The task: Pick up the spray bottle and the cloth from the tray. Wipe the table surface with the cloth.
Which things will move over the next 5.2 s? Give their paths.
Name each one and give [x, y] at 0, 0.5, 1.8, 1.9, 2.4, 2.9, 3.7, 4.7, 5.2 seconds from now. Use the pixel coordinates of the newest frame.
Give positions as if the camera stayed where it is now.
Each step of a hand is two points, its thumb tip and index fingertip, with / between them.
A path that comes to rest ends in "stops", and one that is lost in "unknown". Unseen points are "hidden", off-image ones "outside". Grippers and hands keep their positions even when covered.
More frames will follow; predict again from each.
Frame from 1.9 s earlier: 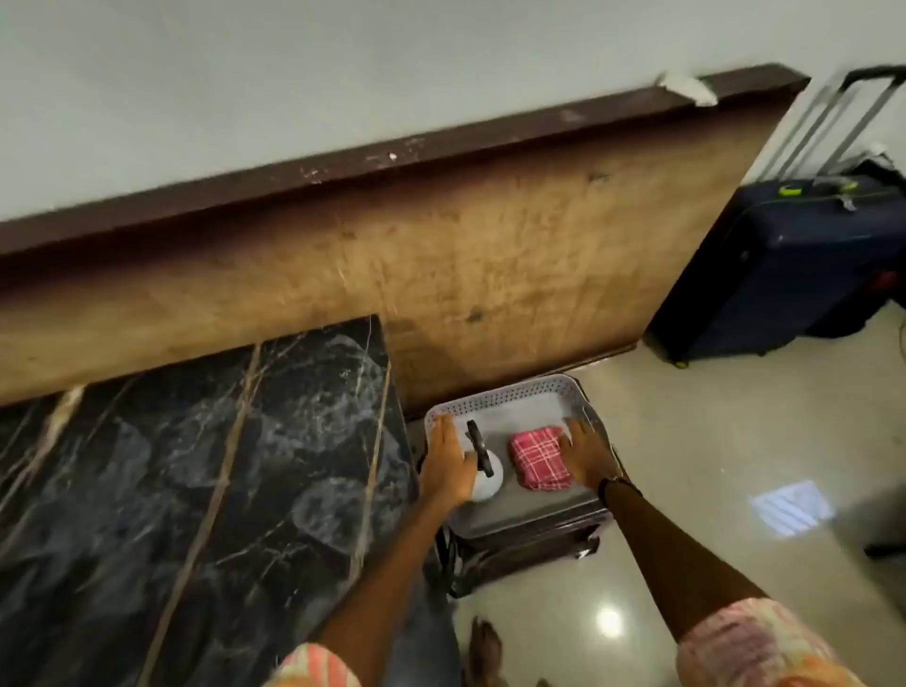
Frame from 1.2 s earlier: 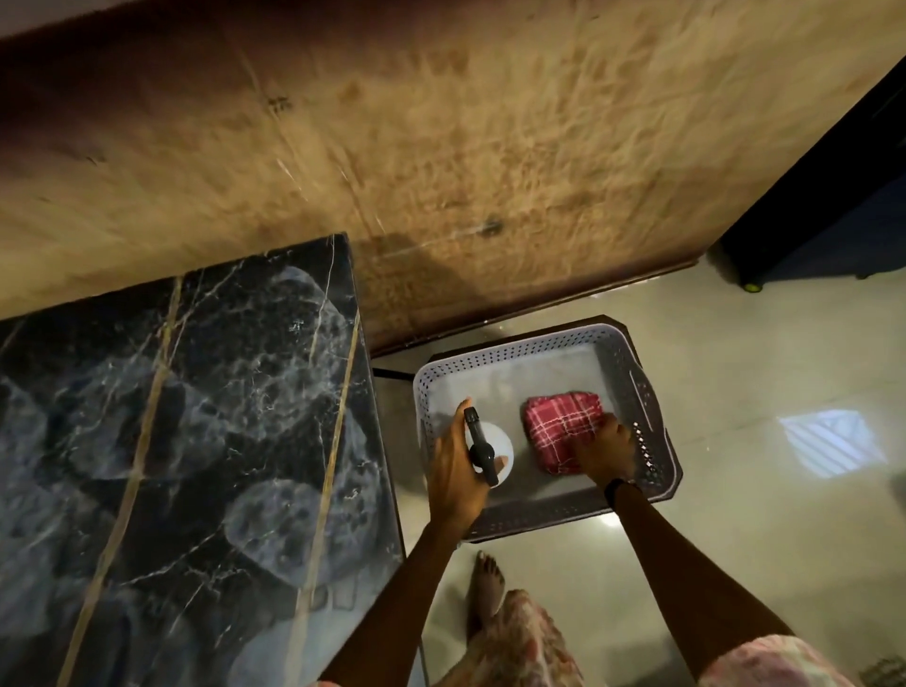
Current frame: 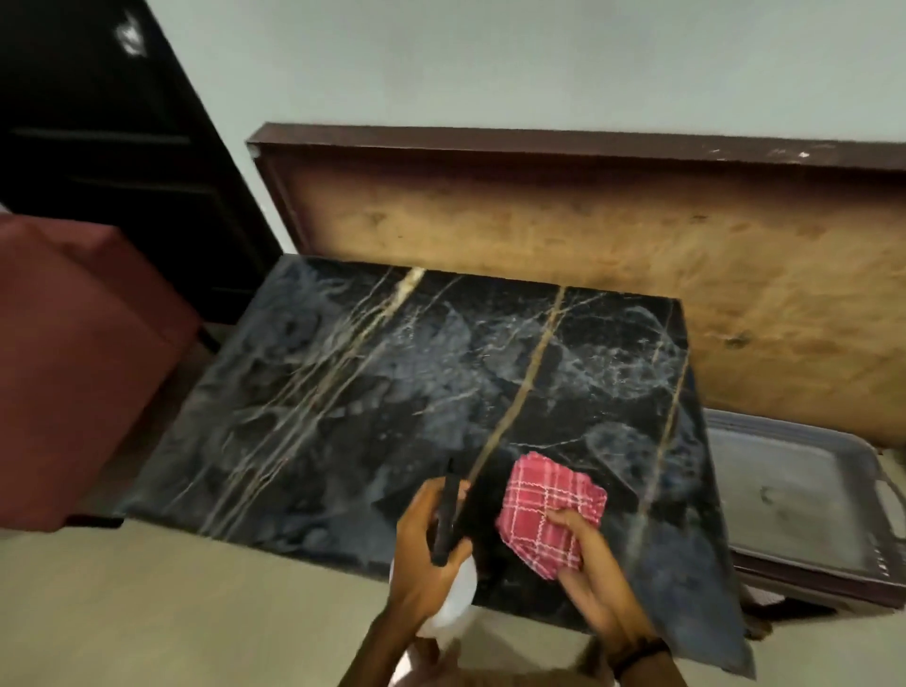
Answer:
white spray bottle with black nozzle: [447, 569] [244, 656] [156, 597] [125, 586] [2, 541] outside outside [55, 432] [115, 392]
red checkered cloth: [549, 513] [369, 511] [294, 470] [276, 464] [194, 426] [204, 475] [217, 423] [206, 425] [239, 349]
left hand: [472, 538]/[471, 492] [346, 557]/[325, 576] [257, 495]/[249, 518] [230, 489]/[232, 504] [97, 465]/[97, 478] [60, 440]/[64, 457] [53, 419]/[67, 436] [108, 376]/[120, 393] [160, 346]/[162, 360]
right hand: [543, 517]/[536, 499] [402, 476]/[366, 485] [313, 428]/[287, 448] [296, 424]/[272, 442] [168, 436]/[190, 416] [164, 491]/[194, 458] [183, 435]/[206, 404] [172, 441]/[181, 414] [210, 356]/[224, 335]

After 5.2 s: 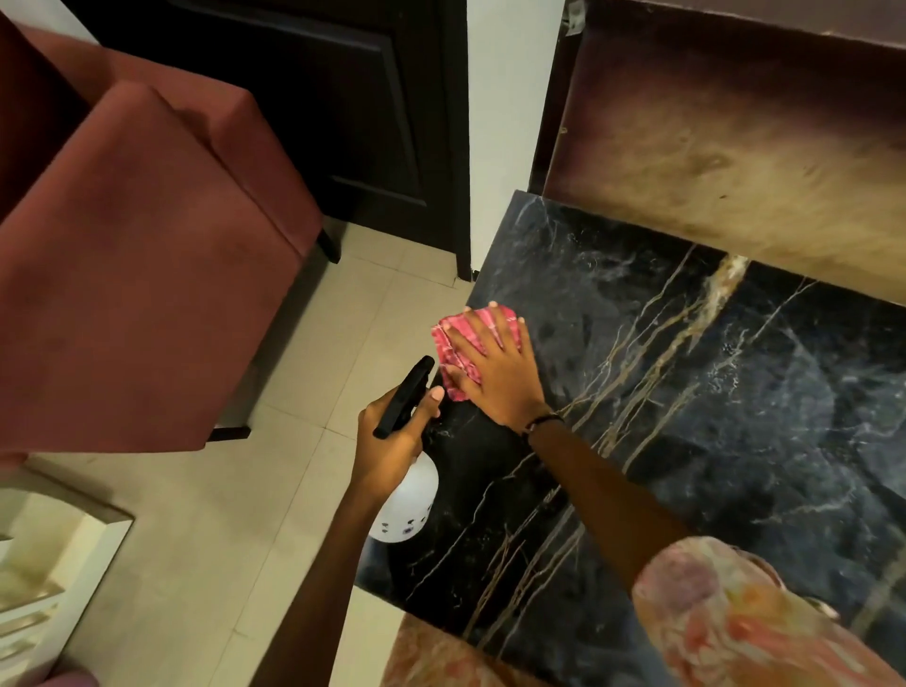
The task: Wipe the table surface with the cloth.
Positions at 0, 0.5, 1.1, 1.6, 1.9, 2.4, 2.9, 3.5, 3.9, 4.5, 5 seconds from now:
white spray bottle with black nozzle: [406, 486] [440, 435] [467, 399] [494, 361] [509, 349] [517, 351] [519, 354] [522, 361] [524, 364] [546, 426] [555, 465]
red checkered cloth: [476, 351] [527, 362] [547, 338] [522, 306] [575, 244] [624, 273] [611, 300] [637, 308] [723, 265] [733, 322] [717, 398]
left hand: [436, 390]/[437, 410] [466, 340]/[467, 365] [501, 311]/[497, 337] [535, 281]/[534, 292] [559, 268]/[558, 285] [564, 284]/[566, 291] [560, 282]/[561, 294] [568, 294]/[570, 303] [569, 297]/[572, 303] [580, 356]/[595, 365] [598, 397]/[613, 402]
right hand: [451, 367]/[457, 327] [509, 379]/[508, 340] [527, 358]/[525, 315] [506, 323]/[507, 283] [549, 259]/[560, 221] [605, 286]/[610, 250] [593, 315]/[598, 276] [617, 320]/[621, 282] [695, 263]/[716, 235] [700, 321]/[717, 293] [694, 404]/[701, 365]

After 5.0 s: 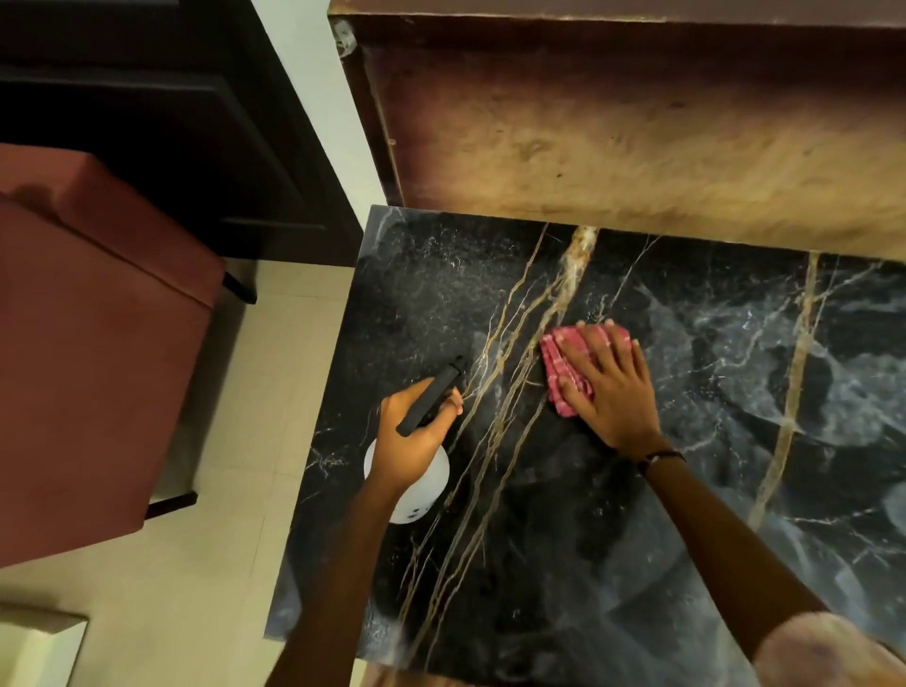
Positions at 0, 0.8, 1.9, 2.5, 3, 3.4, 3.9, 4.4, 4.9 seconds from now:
white spray bottle with black nozzle: [418, 476] [410, 484] [360, 596] [344, 666] outside outside outside outside outside
red checkered cloth: [585, 367] [540, 345] [514, 535] [477, 583] [430, 574] [474, 595] [426, 632] [425, 649] [489, 595]
left hand: [452, 399]/[462, 400] [432, 420]/[443, 421] [385, 516]/[387, 536] [376, 581]/[384, 602] [323, 645]/outside outside outside outside outside
right hand: [563, 378]/[568, 338] [509, 356]/[521, 319] [497, 556]/[496, 500] [463, 617]/[457, 556] [402, 606]/[412, 546] [450, 618]/[456, 556] [418, 679]/[408, 617] outside/[405, 627] [460, 614]/[468, 555]

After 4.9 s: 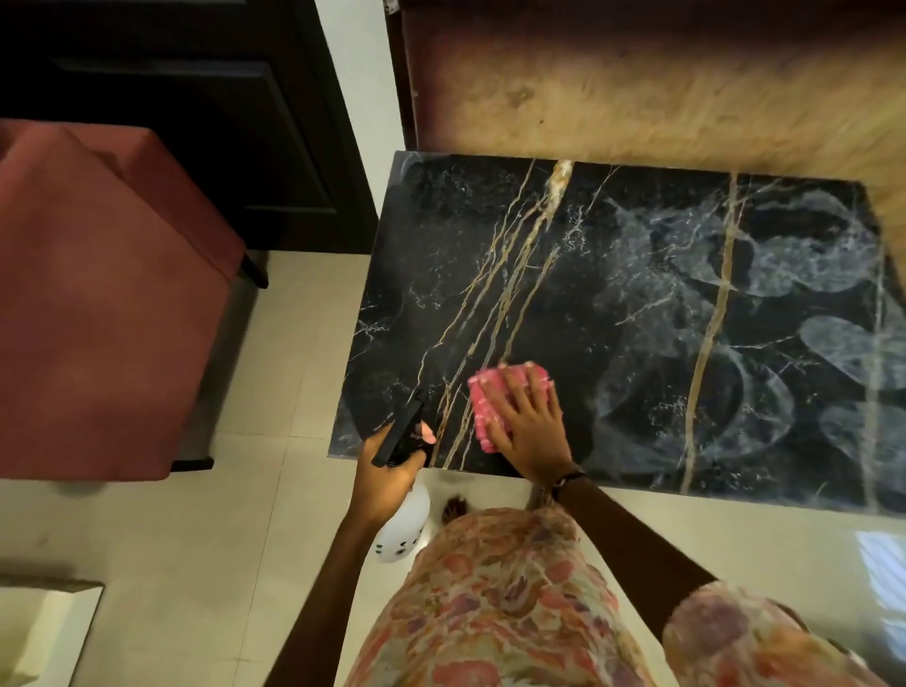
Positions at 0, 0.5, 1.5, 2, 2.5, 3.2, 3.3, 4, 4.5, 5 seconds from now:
white spray bottle with black nozzle: [401, 511] [471, 485] [585, 464] [605, 453] [597, 426] [578, 358] [575, 349] [573, 291] [570, 262] [568, 237]
red checkered cloth: [510, 405] [588, 398] [661, 469] [668, 420] [703, 374] [672, 321] [641, 312] [627, 263] [657, 236] [642, 229]
left hand: [416, 451]/[426, 450] [485, 427]/[499, 424] [586, 412]/[613, 405] [608, 404]/[637, 392] [608, 380]/[626, 368] [591, 320]/[611, 306] [588, 310]/[608, 296] [586, 256]/[605, 241] [582, 225]/[598, 212] [581, 201]/[594, 188]
right hand: [488, 417]/[491, 382] [569, 410]/[572, 373] [659, 497]/[638, 456] [658, 439]/[644, 400] [690, 383]/[684, 355] [658, 331]/[655, 301] [626, 320]/[624, 292] [609, 264]/[610, 246] [638, 238]/[642, 218] [630, 234]/[626, 214]

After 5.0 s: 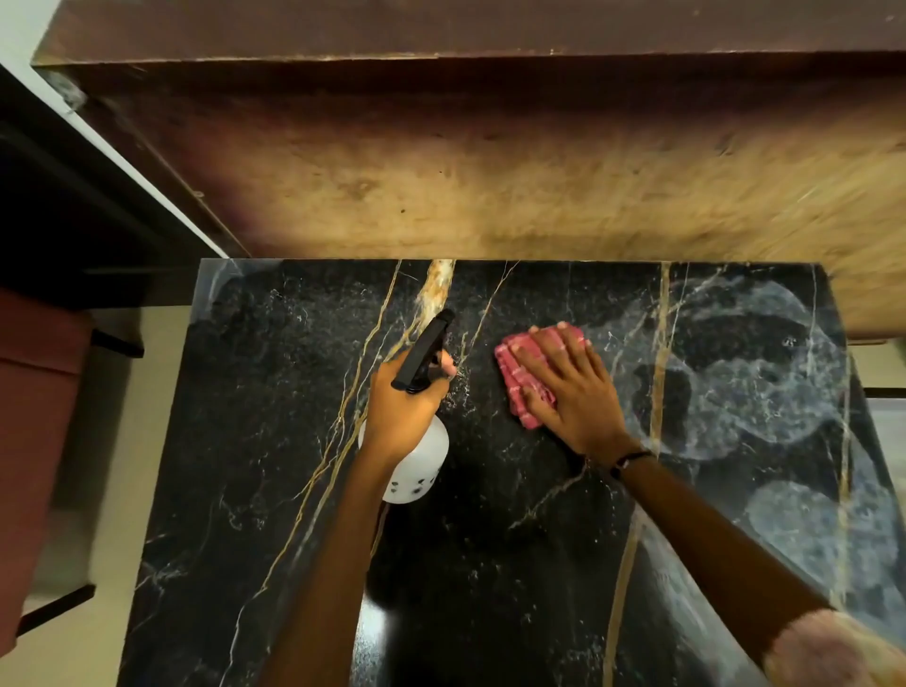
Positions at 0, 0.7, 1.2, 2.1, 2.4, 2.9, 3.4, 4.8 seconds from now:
white spray bottle with black nozzle: [418, 452] [414, 449] [419, 452] [561, 444] [585, 442] [626, 440] [649, 443] [715, 549]
red checkered cloth: [542, 373] [522, 319] [476, 355] [649, 299] [605, 317] [672, 279] [742, 280] [805, 387]
left hand: [440, 378]/[453, 367] [439, 378]/[454, 368] [443, 378]/[452, 380] [578, 376]/[599, 365] [599, 375]/[622, 366] [643, 376]/[663, 365] [665, 381]/[692, 370] [727, 468]/[748, 465]
right hand: [526, 386]/[523, 344] [502, 331]/[506, 291] [462, 372]/[455, 336] [632, 305]/[628, 274] [595, 334]/[587, 296] [650, 288]/[647, 255] [719, 286]/[721, 253] [786, 400]/[785, 356]

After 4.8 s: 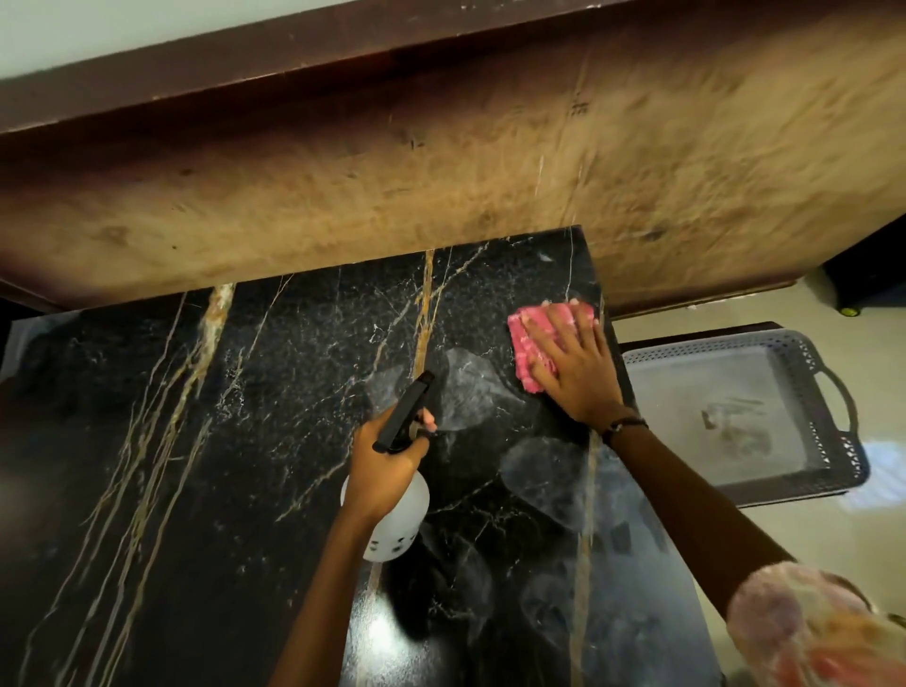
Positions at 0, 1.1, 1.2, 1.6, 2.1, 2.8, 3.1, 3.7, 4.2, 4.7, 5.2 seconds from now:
white spray bottle with black nozzle: [395, 509] [329, 593] [325, 598] [310, 610] [310, 616] [335, 659] [369, 655] [406, 664] outside outside outside
red checkered cloth: [551, 344] [491, 356] [451, 360] [471, 407] [379, 470] [431, 525] [510, 424] [589, 414] [627, 485] [578, 602] [500, 585]
left hand: [421, 433]/[433, 426] [350, 514]/[361, 500] [348, 518]/[360, 502] [333, 528]/[343, 513] [347, 524]/[346, 524] [366, 560]/[376, 558] [397, 564]/[411, 555] [432, 569]/[445, 560] [442, 595]/[456, 582] outside/[455, 684] outside
right hand: [533, 360]/[533, 318] [468, 375]/[469, 335] [428, 378]/[430, 340] [459, 426]/[450, 382] [371, 494]/[359, 456] [421, 550]/[407, 504] [484, 441]/[489, 396] [562, 431]/[566, 388] [610, 502]/[605, 448] [566, 631]/[553, 570] [477, 614]/[469, 551]

